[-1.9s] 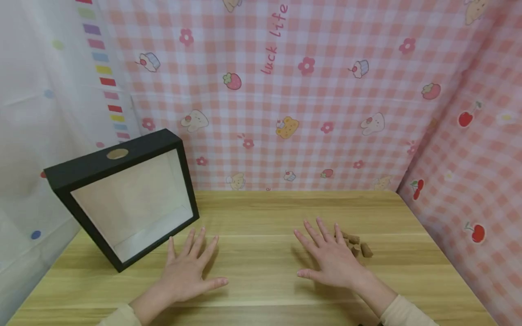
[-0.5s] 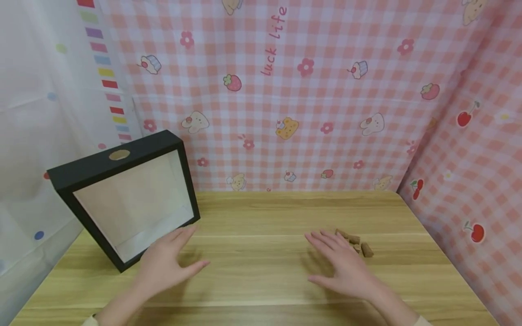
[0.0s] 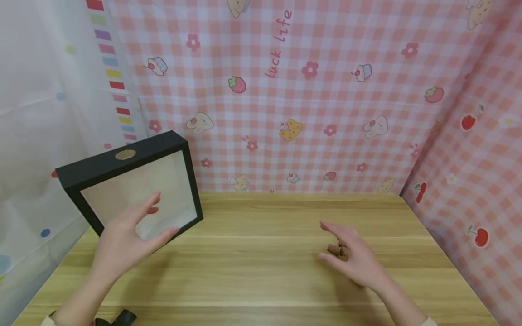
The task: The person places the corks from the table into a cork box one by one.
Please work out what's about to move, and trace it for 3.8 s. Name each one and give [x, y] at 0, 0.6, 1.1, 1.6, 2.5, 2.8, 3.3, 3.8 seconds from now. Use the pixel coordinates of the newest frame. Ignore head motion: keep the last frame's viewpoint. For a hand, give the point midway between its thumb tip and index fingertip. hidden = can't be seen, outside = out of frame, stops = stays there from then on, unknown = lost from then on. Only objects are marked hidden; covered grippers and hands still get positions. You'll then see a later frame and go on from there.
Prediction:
black cork box with clear front: [134, 199] [134, 199] [134, 199] [134, 199] [149, 199] [170, 198] [203, 198] [225, 199]
left hand: [173, 208] [113, 174] [83, 160] [95, 166] [118, 169] [140, 167] [173, 166] [194, 166]
right hand: [316, 236] [327, 225] [314, 220] [287, 219] [272, 213] [276, 213] [302, 219] [329, 224]

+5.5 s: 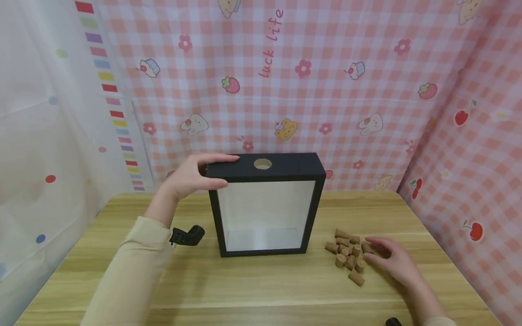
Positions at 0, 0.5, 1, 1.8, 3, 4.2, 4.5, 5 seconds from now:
brown cork: [367, 248] [370, 246] [375, 241] [359, 206] [282, 158] [244, 244] stops
right hand: [359, 242] [362, 242] [367, 236] [353, 203] [281, 159] [262, 160] [279, 157] [327, 172]

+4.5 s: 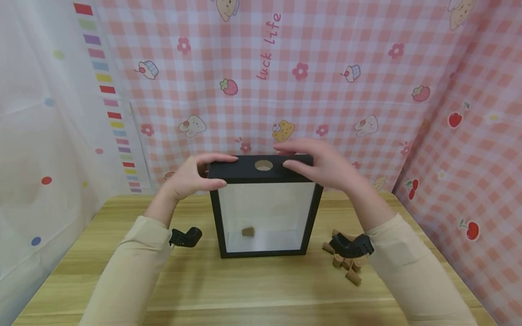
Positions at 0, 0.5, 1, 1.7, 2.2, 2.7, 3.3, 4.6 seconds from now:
brown cork: [353, 250] [353, 250] [353, 250] [353, 250] [353, 250] [353, 250] [354, 248] [351, 199]
right hand: [277, 158] [324, 172] [339, 202] [344, 230] [349, 239] [346, 243] [348, 244] [347, 199]

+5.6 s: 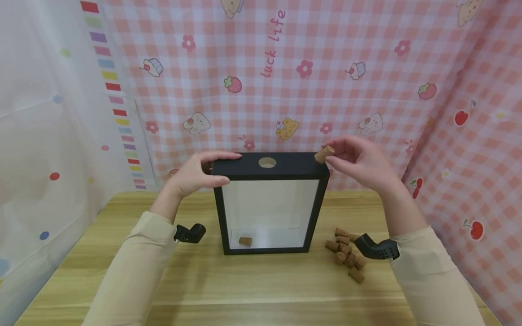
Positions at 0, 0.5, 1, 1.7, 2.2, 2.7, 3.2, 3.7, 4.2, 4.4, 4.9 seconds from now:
brown cork: [324, 154] [279, 154] [267, 157] [289, 234] stops
brown cork: [354, 237] [354, 237] [354, 237] [354, 237] [354, 237] [354, 237] [354, 237] [354, 237] [355, 239] [356, 238] [360, 225]
right hand: [322, 155] [279, 153] [266, 153] [300, 154] [335, 173] [347, 202] [348, 223] [349, 230] [348, 233] [351, 233] [354, 221]

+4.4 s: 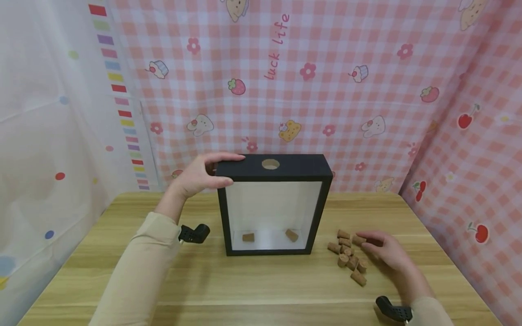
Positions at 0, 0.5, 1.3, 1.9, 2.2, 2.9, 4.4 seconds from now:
brown cork: [359, 240] [363, 227] [351, 171] [316, 150] [296, 154] [271, 161] [270, 239]
right hand: [353, 235] [357, 223] [349, 172] [316, 150] [296, 153] [269, 159] [352, 201]

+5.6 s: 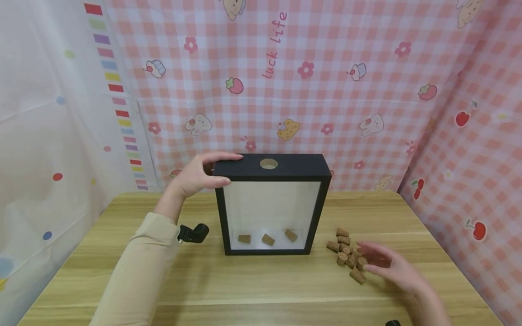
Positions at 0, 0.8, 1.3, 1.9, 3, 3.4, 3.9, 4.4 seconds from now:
brown cork: [361, 264] [362, 263] [366, 244] [356, 206] [309, 155] [281, 156] [267, 211] [242, 231]
right hand: [355, 250] [356, 255] [361, 239] [355, 203] [310, 154] [281, 154] [270, 153] [286, 158]

